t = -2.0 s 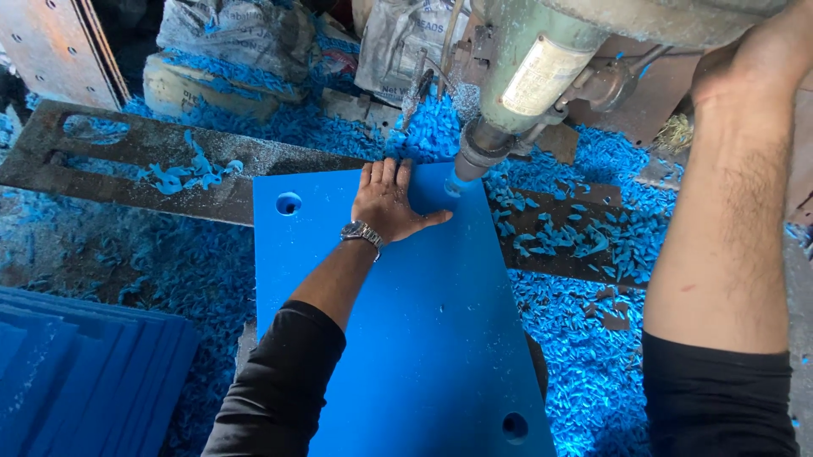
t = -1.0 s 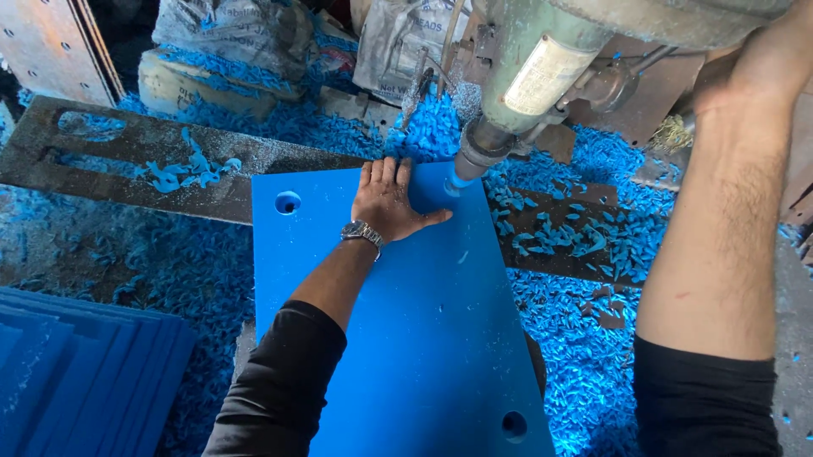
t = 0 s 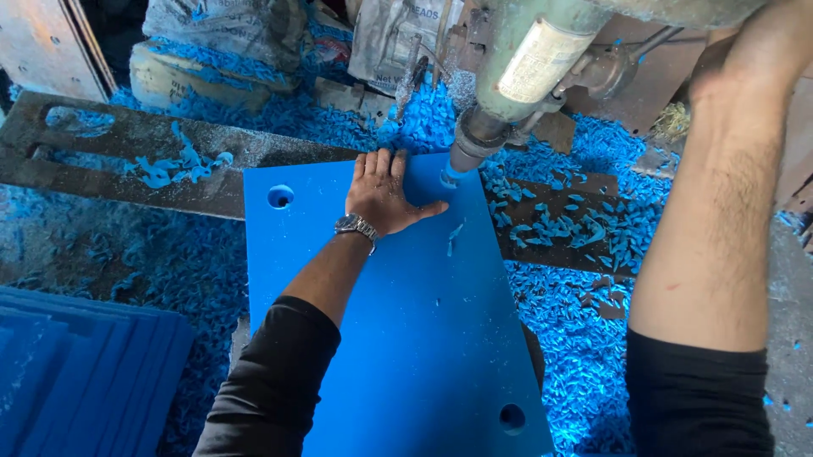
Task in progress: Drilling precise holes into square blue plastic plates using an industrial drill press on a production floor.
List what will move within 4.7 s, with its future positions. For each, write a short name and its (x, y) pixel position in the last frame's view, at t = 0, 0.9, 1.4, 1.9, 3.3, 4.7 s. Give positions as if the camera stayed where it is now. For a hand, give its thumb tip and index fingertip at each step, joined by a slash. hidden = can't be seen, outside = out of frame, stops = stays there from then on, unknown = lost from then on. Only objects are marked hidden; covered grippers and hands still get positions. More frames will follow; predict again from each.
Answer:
right hand: outside outside/(784, 7) outside/(785, 14) outside/(777, 2) outside/(787, 24) outside/(773, 42)

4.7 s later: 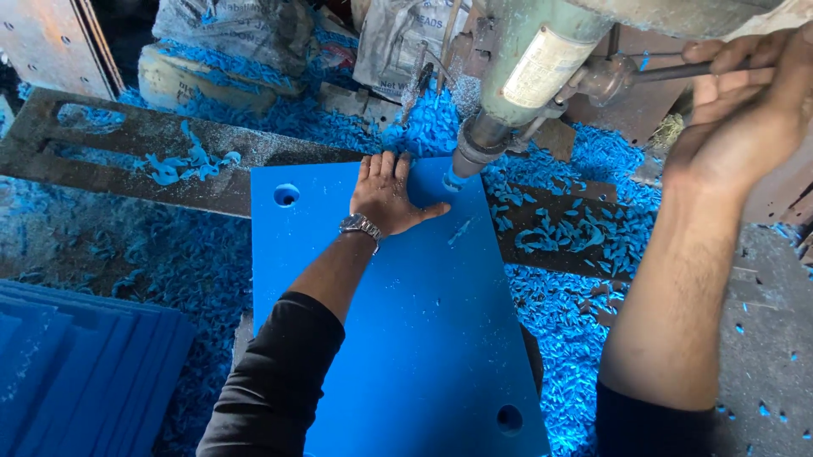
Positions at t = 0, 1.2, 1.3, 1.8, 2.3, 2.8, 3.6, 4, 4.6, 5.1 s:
drill press spoked feed handle: (635, 76) (631, 87) (630, 80) (630, 83) (628, 83) (626, 85) (624, 86) (625, 83) (621, 91) (621, 89)
right hand: (808, 38)/(765, 58) (780, 82)/(739, 82) (779, 79)/(748, 82) (789, 67)/(753, 86) (789, 69)/(752, 84) (781, 87)/(743, 108) (776, 104)/(733, 122) (777, 112)/(731, 124) (766, 124)/(722, 135) (761, 134)/(718, 143)

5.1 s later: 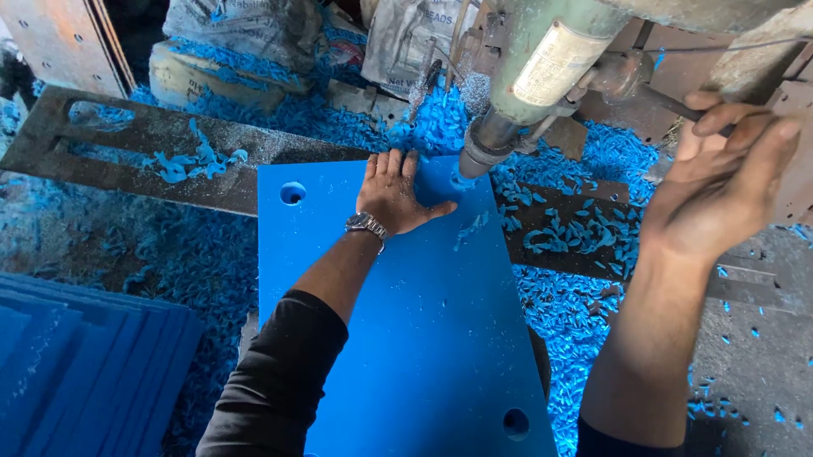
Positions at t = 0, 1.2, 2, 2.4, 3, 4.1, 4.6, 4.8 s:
drill press spoked feed handle: (642, 89) (648, 92) (641, 91) (639, 91) (636, 94) (650, 77) (616, 95) (619, 88)
left hand: (452, 207)/(411, 153) (452, 208)/(410, 152) (453, 207)/(410, 152) (452, 207)/(409, 152) (452, 207)/(409, 152) (453, 205)/(409, 150) (451, 210)/(410, 155) (449, 224)/(410, 168)
right hand: (792, 136)/(744, 145) (788, 147)/(727, 162) (773, 155)/(717, 170) (769, 156)/(711, 171) (760, 162)/(707, 172) (808, 68)/(794, 38) (624, 158)/(567, 188) (520, 239)/(522, 238)

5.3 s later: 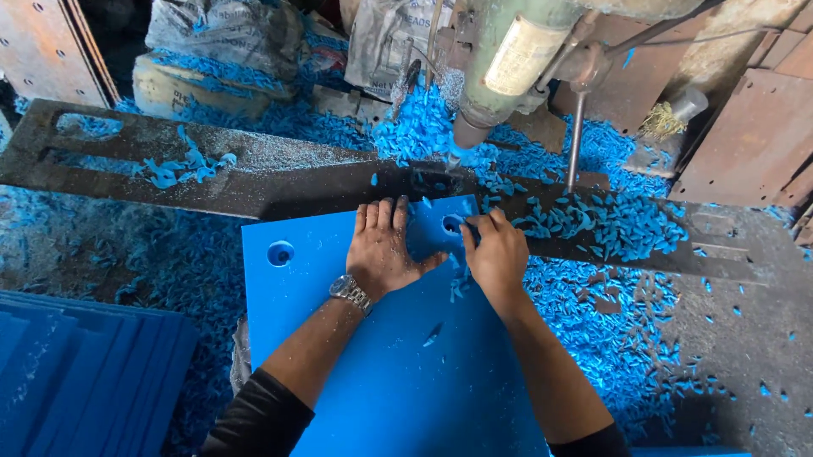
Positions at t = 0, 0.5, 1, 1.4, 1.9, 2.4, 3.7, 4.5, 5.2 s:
small dark metal bolt: (473, 232) (456, 228) (464, 252) (458, 234) (480, 233) (464, 242) hidden (576, 440) hidden
left hand: (442, 258)/(403, 201) (441, 262)/(405, 203) (443, 260)/(405, 204) (444, 259)/(406, 203) (447, 261)/(411, 207) (448, 264)/(412, 207) (430, 238)/(407, 199) (266, 198)/(235, 182) (305, 321)/(285, 304)
right hand: (463, 227)/(473, 222) (465, 199)/(459, 209) (453, 244)/(459, 242) (445, 229)/(455, 227) (463, 236)/(469, 236) (457, 244)/(467, 246) (464, 268)/(470, 253) (563, 443)/(560, 431) outside

